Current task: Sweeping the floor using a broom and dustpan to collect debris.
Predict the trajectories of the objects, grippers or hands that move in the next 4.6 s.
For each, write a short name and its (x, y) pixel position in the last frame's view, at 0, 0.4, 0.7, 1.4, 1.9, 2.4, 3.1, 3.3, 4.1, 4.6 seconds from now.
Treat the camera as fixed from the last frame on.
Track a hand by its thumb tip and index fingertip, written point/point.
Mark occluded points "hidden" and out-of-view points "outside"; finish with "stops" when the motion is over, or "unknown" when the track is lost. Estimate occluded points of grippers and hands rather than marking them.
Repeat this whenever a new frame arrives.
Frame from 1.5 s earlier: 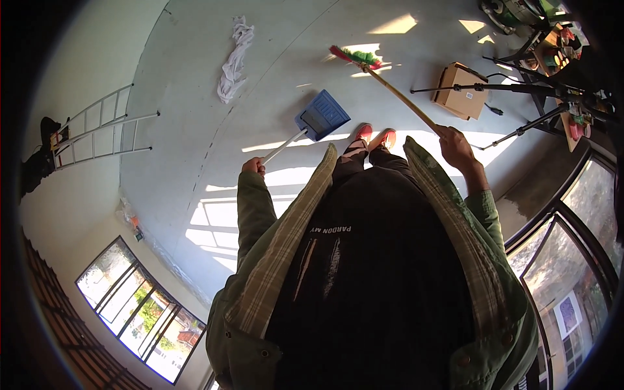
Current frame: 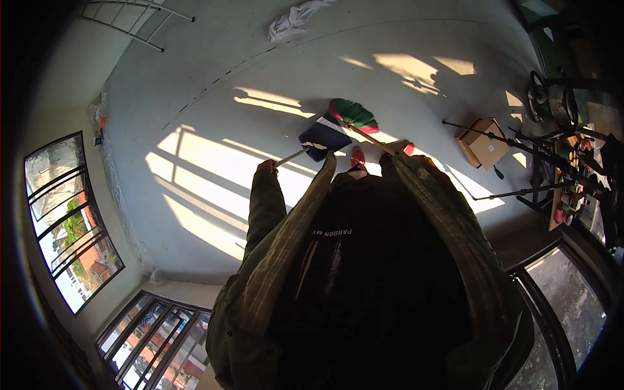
red and green broom with wooden handle: (367, 136) (360, 92) (350, 62) (484, 31) (525, 34) (556, 36) hidden hidden hidden hidden
blue long-handled dustpan: (324, 137) (324, 131) (330, 124) (383, 32) outside outside (569, 37) (575, 46) hidden hidden
left hand: (272, 160)/(272, 163) (268, 156)/(270, 159) (276, 156)/(281, 158) (315, 46)/(306, 49) outside outside (549, 9)/(547, 7) (559, 22)/(558, 20) unknown
right hand: (412, 164)/(410, 158) (434, 148)/(431, 139) (410, 97)/(404, 92) (506, 68)/(504, 66) (516, 64)/(513, 66) (545, 49)/(542, 51) (577, 54)/(575, 53) (582, 58)/(581, 57) unknown

